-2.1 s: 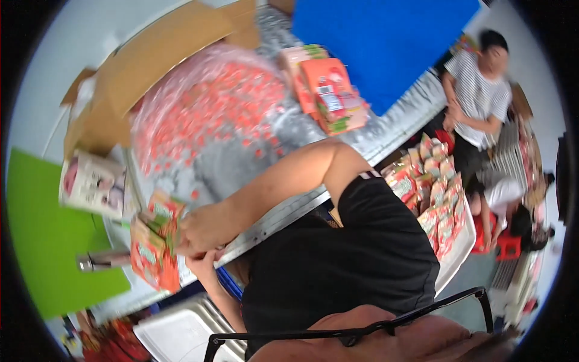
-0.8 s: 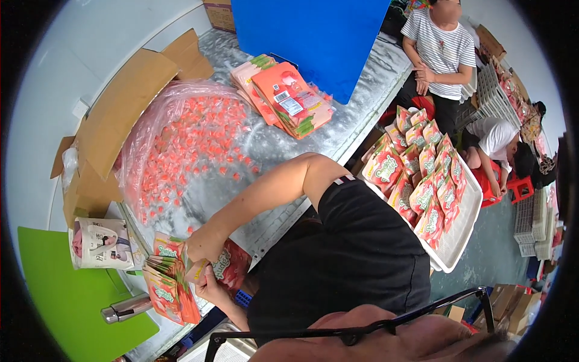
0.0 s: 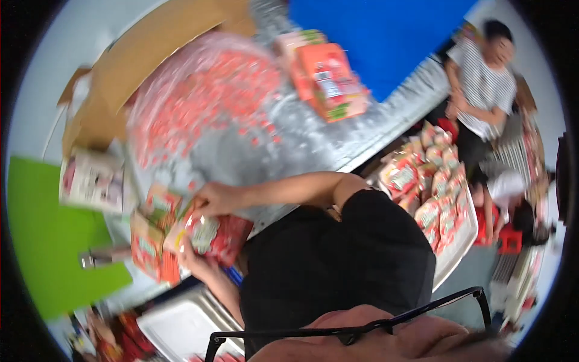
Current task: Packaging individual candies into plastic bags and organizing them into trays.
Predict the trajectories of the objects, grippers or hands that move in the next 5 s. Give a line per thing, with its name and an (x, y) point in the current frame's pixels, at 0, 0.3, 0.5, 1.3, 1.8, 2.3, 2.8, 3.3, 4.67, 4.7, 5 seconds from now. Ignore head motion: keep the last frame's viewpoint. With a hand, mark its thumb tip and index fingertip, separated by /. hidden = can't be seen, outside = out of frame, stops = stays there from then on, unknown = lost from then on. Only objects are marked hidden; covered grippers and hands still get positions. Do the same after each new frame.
red printed candy pouch: (213, 235) (214, 231) (213, 231) (221, 221) (221, 234) (204, 355) (233, 355) (233, 361) stops
left hand: (184, 236)/(181, 230) (191, 236)/(194, 230) (191, 234)/(194, 229) (236, 213)/(201, 218) (196, 240)/(198, 233) outside (231, 346)/(224, 357) outside (152, 234)/(152, 240) (151, 229)/(152, 235) (147, 238)/(151, 245)
right hand: (197, 218)/(199, 214) (198, 212)/(193, 214) (201, 211)/(197, 214) (211, 202)/(207, 201) (206, 209)/(201, 209) (195, 217)/(195, 218) (213, 197)/(213, 199) (212, 194)/(211, 196) (217, 205)/(216, 208) (217, 205)/(216, 208) (215, 211)/(213, 212)

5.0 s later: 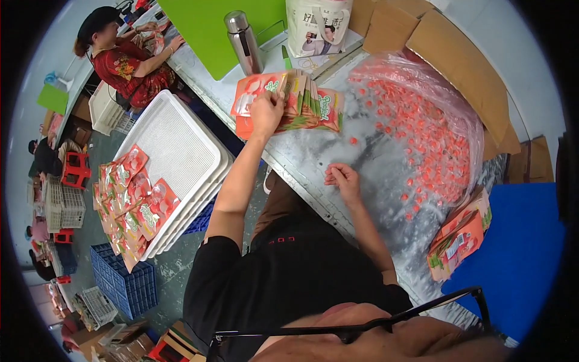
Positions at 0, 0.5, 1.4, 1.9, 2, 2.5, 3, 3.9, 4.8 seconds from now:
red printed candy pouch: (261, 93) (295, 143) (292, 167) (306, 166) (301, 165) (325, 201) (309, 195) (292, 185) (281, 185)
left hand: (282, 95)/(274, 101) (305, 157)/(299, 164) (305, 193)/(299, 192) (314, 183)/(310, 183) (319, 186)/(316, 184) (315, 227)/(345, 175) (308, 202)/(318, 169) (293, 194)/(295, 166) (283, 190)/(285, 163)
right hand: (331, 169)/(328, 165) (313, 177)/(313, 163) (310, 197)/(312, 196) (310, 203)/(308, 189) (308, 207)/(306, 195) (317, 215)/(322, 215) (324, 184)/(325, 179) (373, 154)/(380, 138) (368, 169)/(382, 149)

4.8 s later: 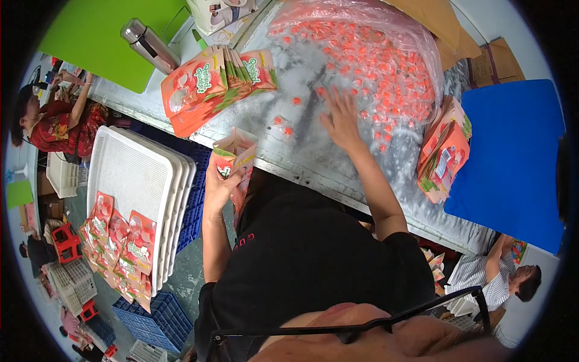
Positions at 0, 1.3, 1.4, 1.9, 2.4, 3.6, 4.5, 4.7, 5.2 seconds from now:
red printed candy pouch: (235, 167) (259, 141) (263, 137) (269, 125) (254, 136) (247, 139) (286, 131) (288, 130) (278, 130)
handful of red wrapped candies: hidden hidden hidden hidden (337, 78) (324, 104) (323, 107) (318, 109) hidden
left hand: (241, 171)/(231, 143) (272, 152)/(256, 120) (276, 149)/(260, 116) (279, 141)/(259, 109) (271, 144)/(245, 116) (263, 147)/(239, 120) (299, 148)/(282, 113) (300, 146)/(283, 111) (290, 141)/(267, 109)
right hand: (321, 114)/(329, 90) (309, 85)/(299, 86) (310, 83)/(297, 83) (304, 97)/(290, 94) (327, 90)/(336, 74) (315, 112)/(318, 97) (331, 84)/(319, 92) (324, 95)/(312, 94) (349, 119)/(358, 106)

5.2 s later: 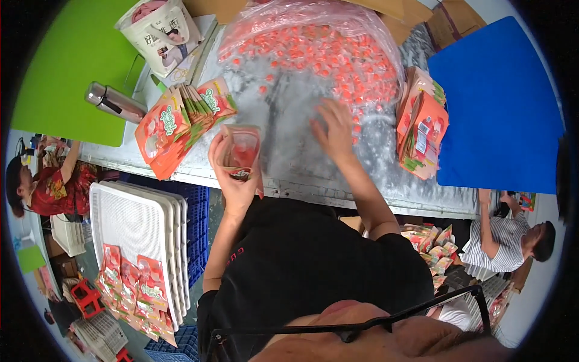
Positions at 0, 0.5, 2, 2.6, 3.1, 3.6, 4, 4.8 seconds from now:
red printed candy pouch: (242, 154) (231, 162) (223, 167) (224, 171) (226, 174) (236, 161) (237, 159) (233, 156)
handful of red wrapped candies: hidden (297, 127) (284, 132) (282, 131) (263, 143) (280, 131) (247, 142) hidden
left hand: (256, 160)/(225, 137) (248, 167)/(218, 145) (240, 173)/(210, 154) unknown
right hand: (310, 122)/(316, 107) (316, 120)/(314, 105) (294, 148)/(290, 128) (296, 111)/(284, 104) (257, 154)/(251, 141) (269, 135)/(270, 133) (238, 152)/(248, 140) (234, 159)/(232, 144)

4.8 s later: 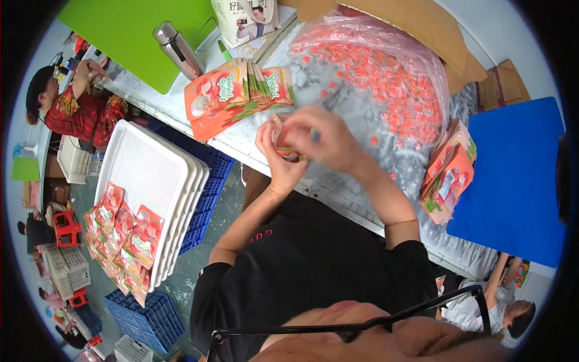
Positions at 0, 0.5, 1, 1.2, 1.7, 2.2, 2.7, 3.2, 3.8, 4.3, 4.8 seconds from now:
red printed candy pouch: (287, 141) (271, 155) (275, 160) (284, 153) (282, 155) (283, 168) (283, 168) (278, 168) (289, 160) (295, 164) (250, 173)
left hand: (306, 149)/(268, 124) (280, 179)/(282, 131) (284, 167)/(286, 150) (277, 155)/(277, 148) (271, 158)/(271, 163) (270, 152)/(272, 146) (277, 152)/(277, 145) (269, 150)/(268, 140) (267, 133)/(270, 135) (267, 143)/(274, 143) (229, 174)/(232, 171)
right hand: (294, 142)/(294, 129) (287, 172)/(282, 164) (291, 168)/(268, 152) (302, 151)/(299, 127) (296, 157)/(295, 158) (297, 149)/(293, 151) (289, 150)/(284, 145) (286, 146)/(281, 142) (305, 140)/(306, 138) (312, 146)/(306, 145) (256, 131)/(250, 129)

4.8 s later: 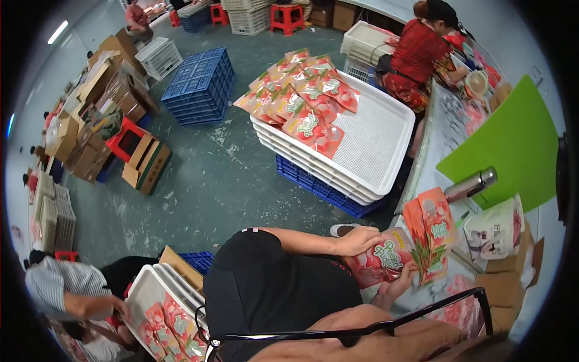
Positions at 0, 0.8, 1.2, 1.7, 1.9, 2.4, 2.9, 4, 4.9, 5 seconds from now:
red printed candy pouch: (380, 259) (365, 241) (363, 229) (350, 135) (328, 110) stops
red printed candy pouch: (436, 220) (436, 220) (436, 220) (436, 220) (436, 220) (436, 220) (436, 220) (437, 216) (405, 272) (402, 271)
left hand: (382, 241)/(380, 240) (373, 212)/(371, 221) (361, 197)/(369, 211) (318, 119)/(329, 118) (321, 102)/(308, 96) (338, 136)/(339, 119) (349, 123)/(344, 101) (436, 245)/(438, 233) (393, 281)/(392, 278) (396, 282)/(394, 280)
right hand: (411, 263)/(411, 255) (399, 233)/(395, 227) (397, 219)/(393, 211) (402, 216)/(403, 209) (396, 222)/(393, 219) (397, 233)/(394, 231) (387, 235)/(385, 231) (385, 299)/(386, 297) (390, 294)/(403, 292) (381, 298)/(394, 297)

